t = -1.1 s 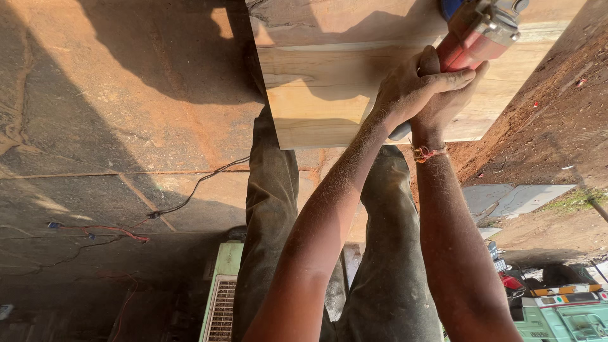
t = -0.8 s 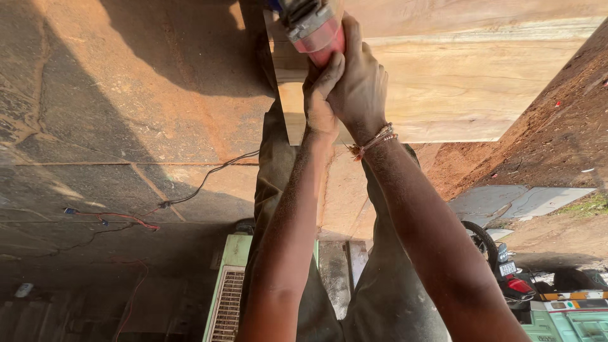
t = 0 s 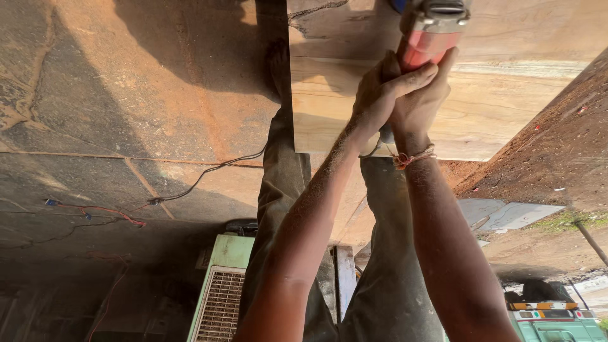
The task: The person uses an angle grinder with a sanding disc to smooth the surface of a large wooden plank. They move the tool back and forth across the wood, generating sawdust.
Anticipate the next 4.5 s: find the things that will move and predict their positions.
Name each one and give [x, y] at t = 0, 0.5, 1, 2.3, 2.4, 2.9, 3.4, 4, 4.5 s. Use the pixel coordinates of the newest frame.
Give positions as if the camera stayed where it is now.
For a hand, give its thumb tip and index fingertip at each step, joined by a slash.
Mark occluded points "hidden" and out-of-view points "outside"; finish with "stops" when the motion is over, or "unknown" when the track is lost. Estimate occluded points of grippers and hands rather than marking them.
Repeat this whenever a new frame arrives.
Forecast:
red angle grinder with blue disc: [427, 40] [398, 24] [484, 21] [485, 12] [472, 7] outside outside outside [589, 110]
left hand: [425, 74]/[415, 61] [407, 54]/[406, 42] [491, 56]/[469, 50] [478, 46]/[454, 42] [467, 46]/[447, 41] [370, 8]/outside [499, 29]/[470, 24] [491, 19]/[491, 11] outside
right hand: [397, 56]/[439, 41] [378, 41]/[418, 21] [453, 42]/[496, 29] [442, 31]/[486, 18] [437, 25]/[496, 10] [347, 2]/outside [463, 13]/outside [463, 8]/outside outside

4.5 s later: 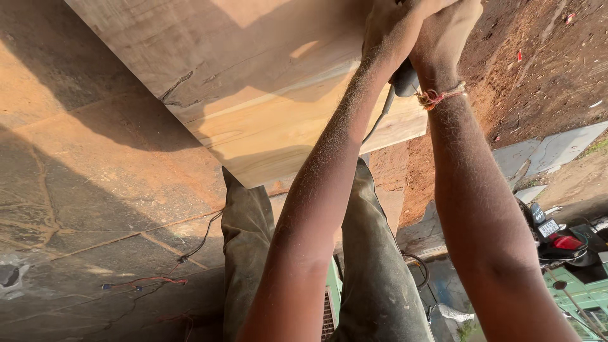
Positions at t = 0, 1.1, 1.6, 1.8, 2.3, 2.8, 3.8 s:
red angle grinder with blue disc: [406, 76] [255, 121] [421, 92] [370, 113] [245, 152] [426, 125] [294, 176]
left hand: [448, 5]/[419, 8] [278, 144]/[284, 125] [417, 120]/[400, 107] [371, 143]/[359, 130] [263, 169]/[265, 149] [423, 152]/[400, 133] [307, 198]/[305, 183]
right hand: [413, 1]/outside [276, 143]/[283, 112] [407, 101]/[384, 106] [346, 130]/[358, 126] [261, 165]/[268, 144] [403, 127]/[420, 122] [296, 197]/[313, 184]

